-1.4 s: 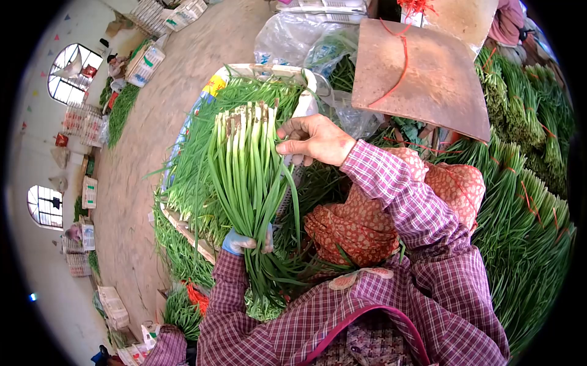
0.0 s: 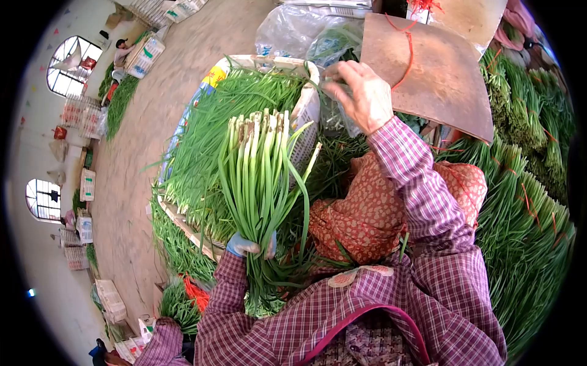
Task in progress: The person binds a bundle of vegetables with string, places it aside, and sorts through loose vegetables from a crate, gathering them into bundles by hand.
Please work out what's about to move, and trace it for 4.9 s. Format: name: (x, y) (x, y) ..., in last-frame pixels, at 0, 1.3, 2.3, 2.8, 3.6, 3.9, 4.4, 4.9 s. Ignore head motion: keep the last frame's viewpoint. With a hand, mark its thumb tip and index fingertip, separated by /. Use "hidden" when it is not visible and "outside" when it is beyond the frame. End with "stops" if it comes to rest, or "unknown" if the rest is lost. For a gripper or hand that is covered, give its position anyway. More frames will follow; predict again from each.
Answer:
bunch of green garlic chives: (257, 178) (258, 178) (276, 187) (281, 193) (288, 191) (266, 178) (229, 156) (235, 145)
left hand: (255, 247)/(271, 238) (258, 244)/(272, 232) (271, 249)/(271, 212) (278, 249)/(277, 211) (270, 240)/(264, 207) (240, 206)/(238, 168) (196, 199)/(200, 157) (198, 190)/(201, 146)
right hand: (324, 86)/(329, 78) (285, 164)/(279, 149) (339, 82)/(344, 75) (286, 161)/(280, 151) (289, 162)/(280, 91) (276, 121)/(282, 111) (342, 109)/(350, 101) (282, 130)/(293, 120)

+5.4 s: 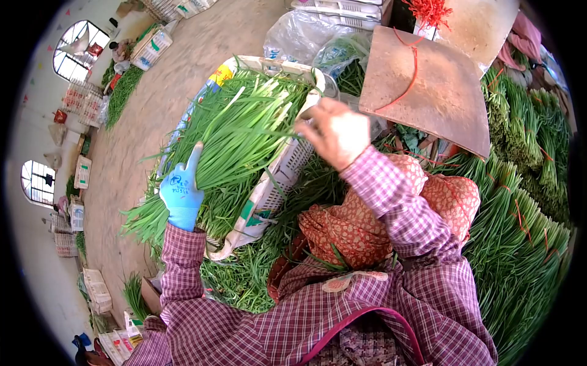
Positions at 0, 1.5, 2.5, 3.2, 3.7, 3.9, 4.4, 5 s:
bunch of green garlic chives: (234, 146) (231, 162) (266, 165) (270, 181) (273, 180) (269, 187) (263, 174) (262, 172)
left hand: (190, 186)/(197, 143) (185, 192)/(201, 156) (251, 224)/(251, 199) (258, 243)/(259, 215) (256, 245)/(260, 217) (253, 247)/(256, 221) (251, 241)/(259, 225) (260, 234)/(263, 216)
right hand: (298, 129)/(314, 118) (356, 139)/(362, 120) (347, 93)/(352, 92) (362, 86)/(363, 92) (308, 136)/(312, 132) (345, 89)/(350, 88) (310, 145)/(318, 133) (312, 126)/(318, 117)

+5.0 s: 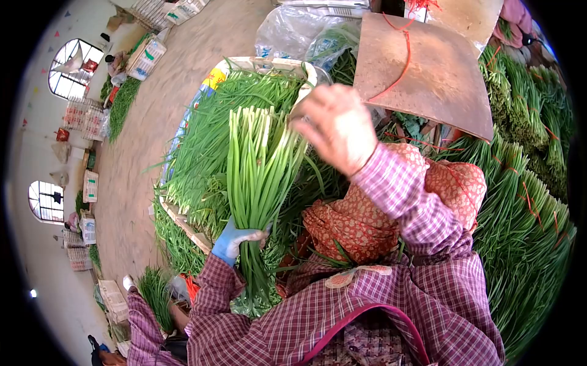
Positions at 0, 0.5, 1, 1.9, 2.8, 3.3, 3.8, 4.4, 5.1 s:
bunch of green garlic chives: (258, 174) (258, 178) (247, 178) (240, 180) (329, 164) (279, 210) (270, 219) (275, 244) (165, 115)
left hand: (260, 235)/(264, 217) (261, 230)/(259, 211) (244, 238)/(253, 226) (237, 243)/(249, 236) (367, 224)/(375, 200) (189, 175)/(245, 112) (238, 147)/(255, 98) (249, 150)/(265, 93) (84, 74)/(87, 65)
right hand: (299, 124)/(305, 114) (278, 141)/(272, 113) (313, 124)/(321, 119) (334, 100)/(336, 95) (345, 106)/(318, 113) (288, 145)/(271, 148) (309, 129)/(301, 120) (268, 187)/(278, 155) (337, 122)/(342, 100)

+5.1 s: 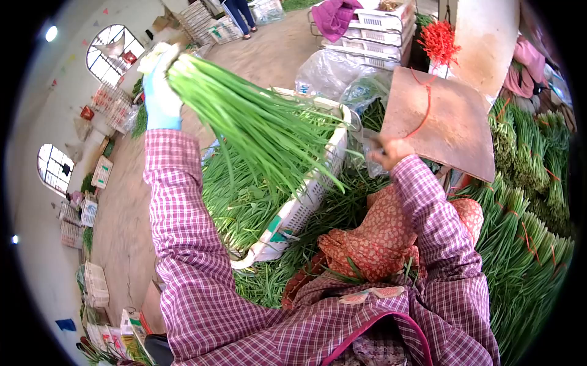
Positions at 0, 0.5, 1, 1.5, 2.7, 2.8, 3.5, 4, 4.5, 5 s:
bunch of green garlic chives: (243, 114) (299, 81) (488, 48) (442, 119) (453, 124) stops
bunch of green garlic chives: hidden hidden hidden hidden (300, 134) (295, 129) (283, 129) (269, 120) (268, 130) (307, 69)
left hand: (170, 53)/(173, 47) (400, 85)/(420, 64) (477, 35)/(471, 9) (410, 92)/(412, 91) (302, 141)/(287, 125) (299, 137)/(282, 123) (293, 157)/(272, 131) (296, 123)/(274, 97) (293, 142)/(270, 118) (244, 194)/(236, 179)
right hand: (367, 156)/(372, 139) (302, 125)/(323, 72) (481, 61)/(504, 25) (438, 130)/(440, 94) (344, 133)/(344, 108) (338, 130)/(341, 106) (286, 104)/(286, 93) (278, 106)/(283, 89) (261, 114)/(264, 109) outside

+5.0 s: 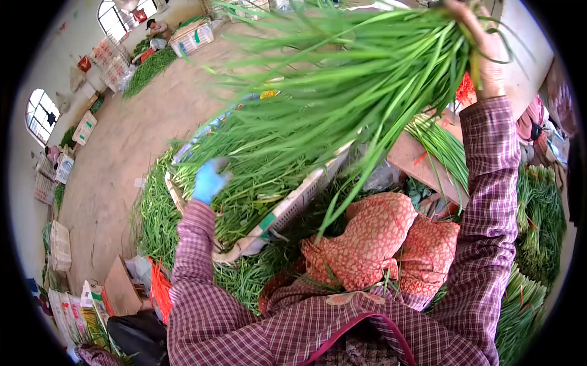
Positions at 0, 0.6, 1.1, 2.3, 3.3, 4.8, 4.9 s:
bunch of green garlic chives: (367, 78) (358, 195) (321, 203) (317, 181) (307, 205) (309, 210) (308, 210)
left hand: (234, 183)/(229, 165) (344, 196)/(354, 151) (306, 205)/(319, 198) (307, 232)/(302, 215) (298, 250)/(294, 226) (298, 256)/(291, 227) (297, 256)/(289, 228)
right hand: (460, 0)/outside (354, 104)/(350, 92) (337, 157)/(347, 162) (349, 161)/(356, 144) (411, 128)/(416, 126) (361, 172)/(369, 160) (345, 187)/(358, 166)

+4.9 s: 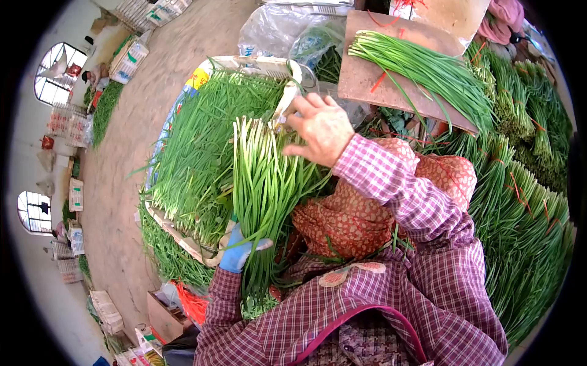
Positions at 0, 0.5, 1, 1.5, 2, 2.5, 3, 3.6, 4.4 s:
bunch of green garlic chives: (268, 188) (268, 188) (259, 192) (248, 192) (249, 193) (254, 188) (251, 189) (237, 183) (235, 187)
left hand: (272, 242)/(258, 212) (274, 243)/(265, 217) (248, 229)/(253, 223) (247, 247)/(258, 237) (245, 247)/(253, 236) (264, 241)/(260, 225) (251, 246)/(257, 235) (241, 245)/(256, 233) (235, 250)/(252, 242)
right hand: (288, 152)/(294, 122) (294, 156)/(296, 142) (315, 75)/(321, 72) (302, 146)/(291, 129) (337, 99)/(339, 89) (278, 145)/(282, 141) (332, 107)/(335, 99) (300, 197)/(288, 148) (324, 133)/(330, 108)

